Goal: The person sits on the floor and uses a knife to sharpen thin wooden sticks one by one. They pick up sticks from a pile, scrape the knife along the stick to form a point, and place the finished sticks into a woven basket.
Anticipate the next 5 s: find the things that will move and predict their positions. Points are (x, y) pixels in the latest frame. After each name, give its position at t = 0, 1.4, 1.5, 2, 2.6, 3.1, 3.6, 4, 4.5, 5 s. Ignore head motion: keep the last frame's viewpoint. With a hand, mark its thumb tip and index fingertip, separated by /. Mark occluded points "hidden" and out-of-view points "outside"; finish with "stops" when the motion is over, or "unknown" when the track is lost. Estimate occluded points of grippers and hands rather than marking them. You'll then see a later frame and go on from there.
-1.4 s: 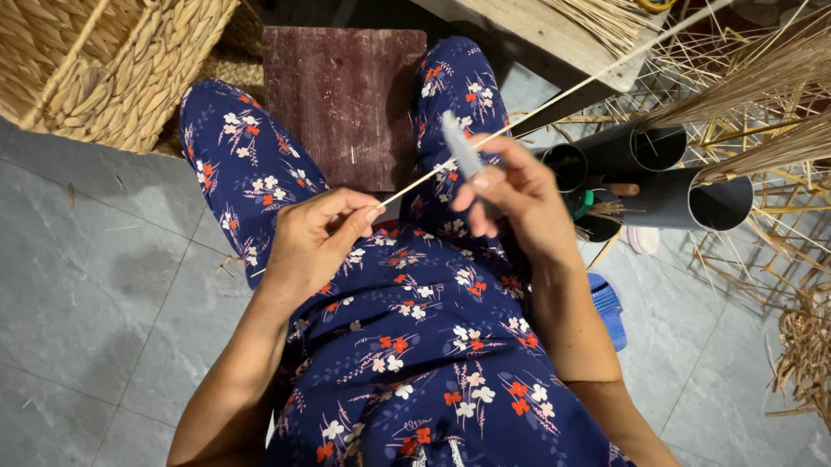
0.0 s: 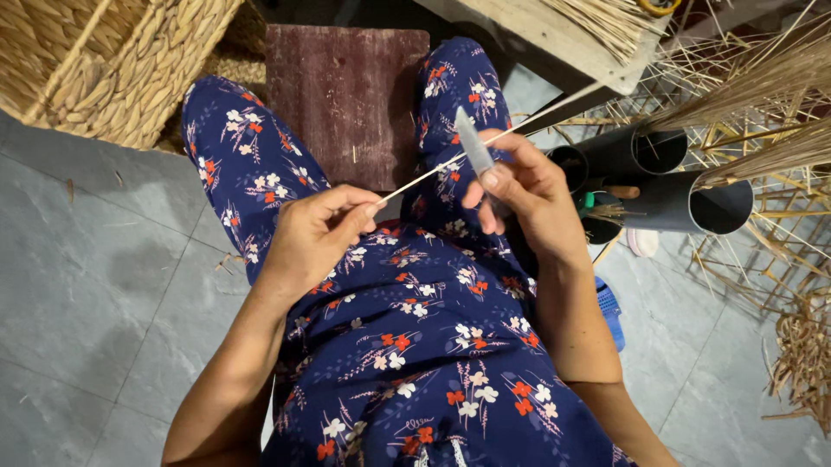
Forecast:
black-handled knife: (493, 184) (492, 179) (467, 188) (482, 180) (450, 205) (534, 160) (480, 179) (468, 182) (562, 155) (514, 160)
thin wooden stick: (500, 135) (509, 131) (501, 130) (491, 131) (478, 137) (491, 138) (478, 129) (443, 151) (74, 176) outside
left hand: (376, 207)/(385, 196) (382, 207)/(388, 201) (389, 206)/(396, 200) (378, 209)/(385, 202) (375, 216)/(379, 208) (292, 237)/(299, 228) (314, 234)/(308, 196) (357, 207)/(365, 199) (100, 154)/(93, 155) outside
right hand: (485, 171)/(476, 138) (487, 170)/(481, 134) (459, 185)/(450, 151) (480, 173)/(471, 144) (447, 197)/(433, 168) (534, 139)/(530, 118) (475, 160)/(467, 138) (465, 164)/(455, 143) (570, 114)/(568, 89) (513, 126)/(509, 107)

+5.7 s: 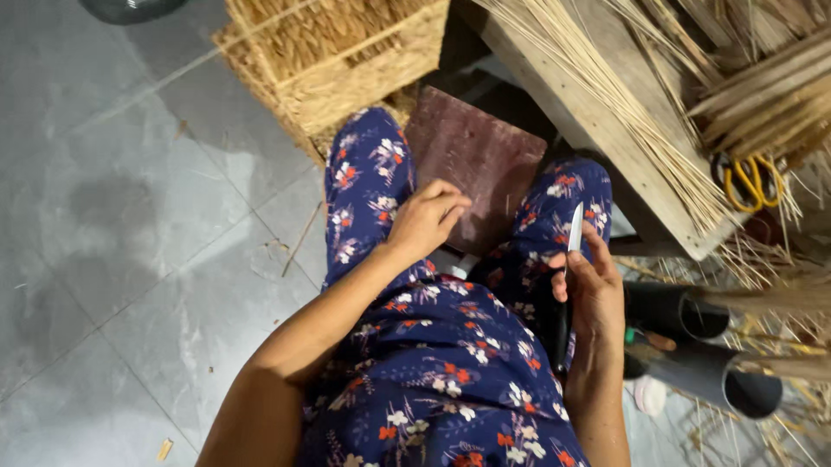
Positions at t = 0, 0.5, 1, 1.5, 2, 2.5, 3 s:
black-handled knife: (569, 283) (567, 269) (514, 263) (519, 255) (509, 255) (525, 260) (665, 138)
left hand: (462, 208)/(468, 202) (470, 219)/(475, 210) (502, 225)/(501, 227) (504, 202)/(507, 207) (491, 198)/(493, 204) (480, 204)/(490, 198) (509, 191)/(513, 187)
right hand: (575, 255)/(576, 229) (571, 245)/(559, 225) (511, 254)/(508, 223) (502, 263)/(504, 234) (500, 259)/(491, 254) (519, 258)/(509, 246) (674, 130)/(690, 101)

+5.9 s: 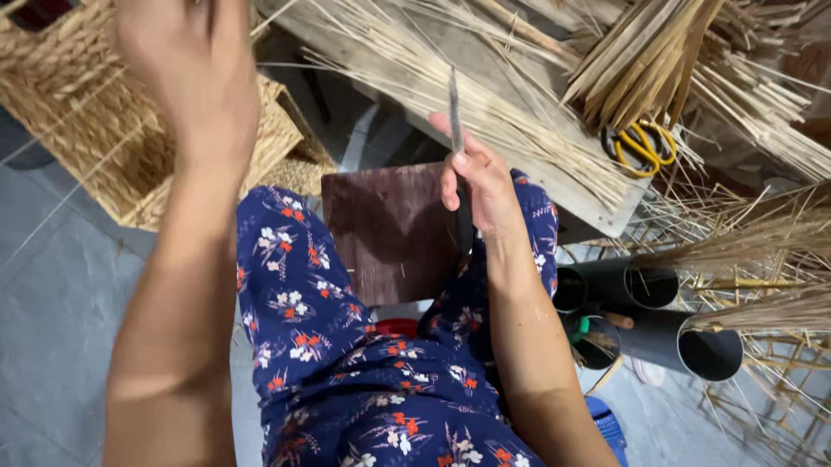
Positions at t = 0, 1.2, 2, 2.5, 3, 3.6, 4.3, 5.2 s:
black-handled knife: (460, 162) (424, 281) (450, 312) (426, 319) (457, 305) (463, 307) (584, 296) (477, 310)
thin wooden stick: hidden (356, 294) (436, 290) (410, 310) (379, 331) (377, 322) (342, 331) (368, 329)
left hand: outside (284, 351)/(286, 339) (292, 369)/(297, 359) (387, 322)/(396, 299) (372, 332)/(384, 331) (368, 327)/(375, 325) (327, 341)/(338, 336) (358, 334)/(367, 329)
right hand: (456, 156)/(436, 120) (411, 272)/(406, 226) (442, 303)/(437, 257) (421, 313)/(400, 294) (451, 298)/(444, 277) (457, 304)/(452, 277) (595, 272)/(587, 251) (475, 305)/(470, 276)

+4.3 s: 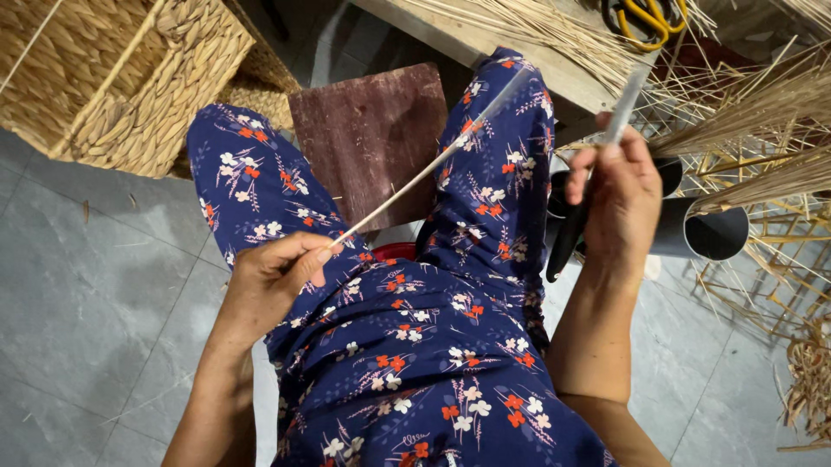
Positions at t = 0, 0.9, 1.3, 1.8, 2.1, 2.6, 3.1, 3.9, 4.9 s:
black-handled knife: (599, 169) (484, 198) (520, 186) (563, 188) (567, 188) (574, 189) (675, 177) (441, 223) (447, 220)
thin wooden stick: (340, 240) (368, 233) (363, 241) (363, 244) (365, 247) (371, 255) (322, 243) (377, 232) (407, 219)
left hand: (326, 252)/(337, 247) (358, 239)/(367, 233) (351, 247)/(360, 239) (345, 253)/(353, 244) (347, 255)/(356, 247) (356, 265)/(366, 255) (310, 254)/(318, 244) (367, 241)/(369, 230) (395, 228)/(400, 220)
right hand: (611, 138)/(601, 117) (481, 192)/(473, 163) (521, 176)/(513, 153) (568, 166)/(561, 143) (573, 165)/(566, 141) (582, 167)/(572, 145) (691, 153)/(699, 127) (439, 216)/(423, 188) (447, 215)/(436, 187)

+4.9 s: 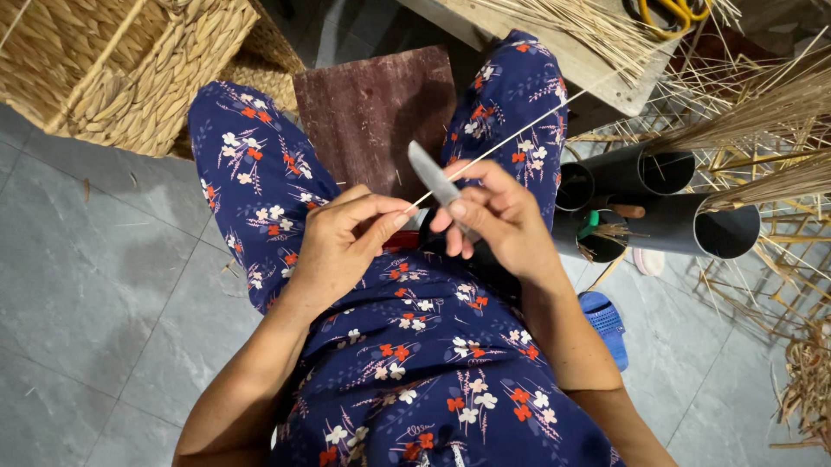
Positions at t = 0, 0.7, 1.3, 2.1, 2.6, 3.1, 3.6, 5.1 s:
black-handled knife: (456, 208) (626, 174) (463, 202) (545, 182) (447, 219) (499, 186) (553, 195) (450, 212)
thin wooden stick: (415, 205) (372, 225) (410, 199) (396, 218) (402, 194) (402, 202) (382, 204) (437, 173)
left hand: (402, 215)/(408, 206) (357, 237)/(362, 230) (396, 212)/(400, 205) (373, 233)/(377, 228) (388, 204)/(393, 202) (376, 216)/(381, 213) (370, 213)/(382, 206) (393, 216)/(407, 201)
right hand: (456, 202)/(446, 173) (641, 148)/(643, 130) (458, 196)/(445, 171) (550, 164)/(550, 138) (454, 223)/(441, 180) (500, 180)/(494, 151) (555, 170)/(556, 127) (448, 205)/(434, 171)

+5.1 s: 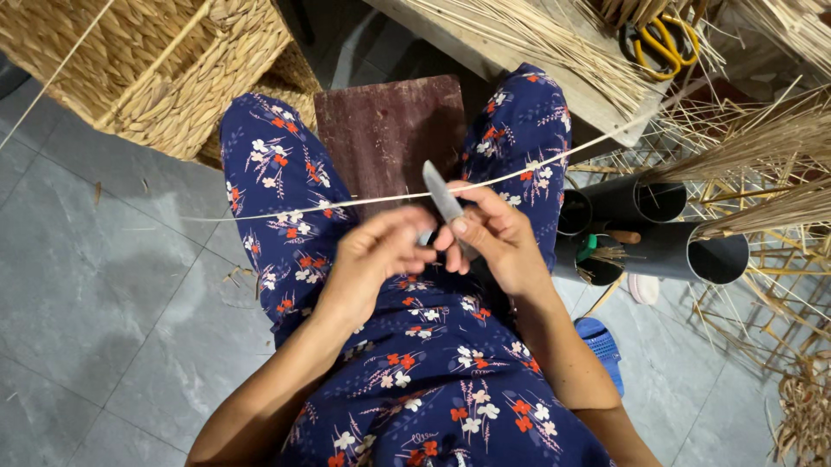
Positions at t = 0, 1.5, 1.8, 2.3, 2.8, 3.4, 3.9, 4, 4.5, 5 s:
black-handled knife: (458, 227) (554, 206) (590, 207) (570, 218) (448, 236) (527, 208) (588, 207) (597, 207) (463, 226) (442, 229)
thin wooden stick: (448, 191) (440, 216) (436, 220) (379, 193) (423, 218) (423, 218) (429, 221) (426, 222) (390, 167) (422, 192)
left hand: (405, 229)/(418, 215) (350, 258)/(358, 249) (320, 264)/(328, 254) (315, 251)/(323, 239) (385, 244)/(393, 240) (348, 254)/(357, 245) (310, 263)/(314, 251) (298, 263)/(302, 254) (306, 251)/(313, 234) (320, 255)/(327, 245)
right hand: (457, 221)/(445, 189) (556, 187)/(557, 160) (597, 185)/(599, 160) (575, 199)/(575, 168) (445, 232)/(431, 203) (529, 194)/(524, 167) (597, 189)/(594, 165) (607, 190)/(606, 167) (474, 244)/(462, 193) (439, 224)/(425, 199)

